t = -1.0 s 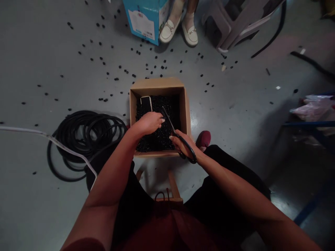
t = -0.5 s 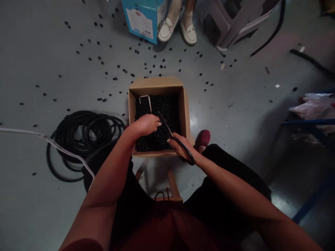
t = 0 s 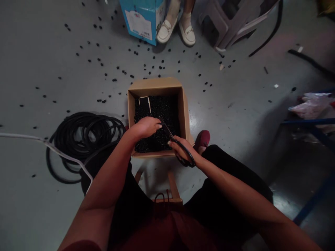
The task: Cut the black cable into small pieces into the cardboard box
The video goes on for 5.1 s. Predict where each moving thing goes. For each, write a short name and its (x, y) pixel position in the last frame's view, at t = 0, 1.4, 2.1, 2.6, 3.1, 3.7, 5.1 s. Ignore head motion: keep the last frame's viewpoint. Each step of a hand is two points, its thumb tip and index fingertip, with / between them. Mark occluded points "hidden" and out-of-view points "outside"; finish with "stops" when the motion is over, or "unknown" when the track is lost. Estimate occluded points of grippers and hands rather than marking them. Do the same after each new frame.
left hand: (159, 127)/(159, 131) (162, 116)/(164, 120) (162, 121)/(162, 126) (161, 123)/(159, 127) (159, 125)/(159, 126) (162, 113)/(165, 116) (163, 117)/(163, 120)

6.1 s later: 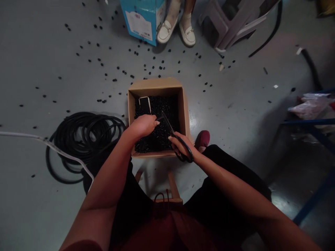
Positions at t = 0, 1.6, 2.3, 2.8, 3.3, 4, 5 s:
black-handled scissors: (175, 136) (179, 131) (179, 131) (176, 137) (181, 132) (179, 131) (176, 136)
left hand: (158, 122)/(154, 125) (164, 117)/(163, 121) (165, 119)/(163, 125) (163, 125)/(159, 128) (163, 116)/(164, 118) (164, 117)/(166, 119) (164, 122)/(162, 127)
right hand: (168, 137)/(172, 141) (172, 134)/(170, 130) (172, 133)/(173, 135) (170, 140)/(172, 142) (171, 133)/(173, 133) (171, 135)/(171, 132) (170, 138)/(172, 139)

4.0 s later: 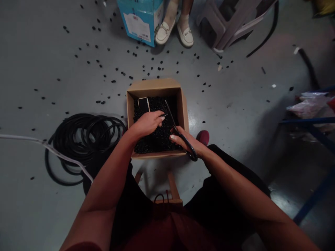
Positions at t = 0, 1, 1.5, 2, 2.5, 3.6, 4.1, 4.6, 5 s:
black-handled scissors: (178, 132) (175, 137) (177, 134) (179, 132) (181, 130) (178, 132) (176, 136) (173, 139) (177, 132)
left hand: (162, 118)/(164, 120) (162, 123)/(161, 127) (161, 127)/(158, 130) (161, 126)/(160, 128) (160, 115)/(164, 114) (163, 119)/(164, 122) (163, 121)/(161, 127) (161, 128)/(157, 130) (163, 117)/(164, 120)
right hand: (170, 136)/(170, 132) (169, 139)/(171, 140) unknown

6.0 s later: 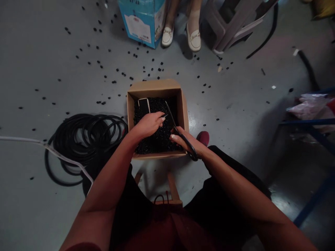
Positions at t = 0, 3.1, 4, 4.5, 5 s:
black-handled scissors: (178, 132) (167, 193) (165, 190) (164, 185) (163, 187)
coiled black cable: (84, 142) (28, 226) (35, 219) (33, 217) (30, 218)
left hand: (162, 118)/(165, 119) (157, 188)/(158, 177) (156, 187)/(158, 175) (154, 186)/(157, 175) (153, 188)/(155, 179)
right hand: (170, 136)/(170, 133) (160, 203)/(162, 196) (156, 202)/(162, 187) (156, 196)/(161, 184) (155, 199)/(160, 187)

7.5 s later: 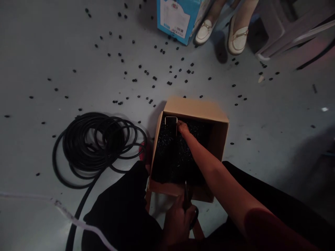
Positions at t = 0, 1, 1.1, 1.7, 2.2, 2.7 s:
black-handled scissors: (187, 202) (187, 203) (184, 201) (189, 225) outside (216, 250)
coiled black cable: (93, 145) (93, 145) (93, 145) (93, 145) outside outside
left hand: (191, 205)/(190, 193) (193, 204)/(190, 191) (191, 203)/(190, 191) (200, 226)/(198, 232) (200, 246)/(200, 229) (192, 236)/(194, 219)

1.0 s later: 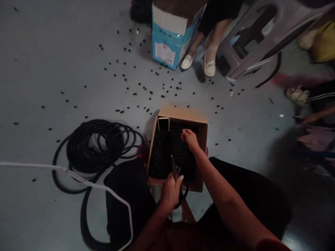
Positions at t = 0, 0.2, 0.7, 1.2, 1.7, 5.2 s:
black-handled scissors: (177, 178) (174, 176) (178, 191) (207, 219) (199, 211) (202, 200)
coiled black cable: (94, 150) (94, 150) (94, 150) (67, 233) (68, 236) (73, 225)
left hand: (180, 175)/(180, 170) (179, 174)/(179, 170) (185, 188)/(185, 196) (186, 206)/(187, 195) (181, 201)/(182, 189) (184, 204)/(185, 194)
right hand: (183, 132)/(181, 130) (186, 154)/(183, 150) (186, 211)/(185, 193) (202, 230)/(201, 211) (196, 220)/(192, 205) (196, 206)/(194, 203)

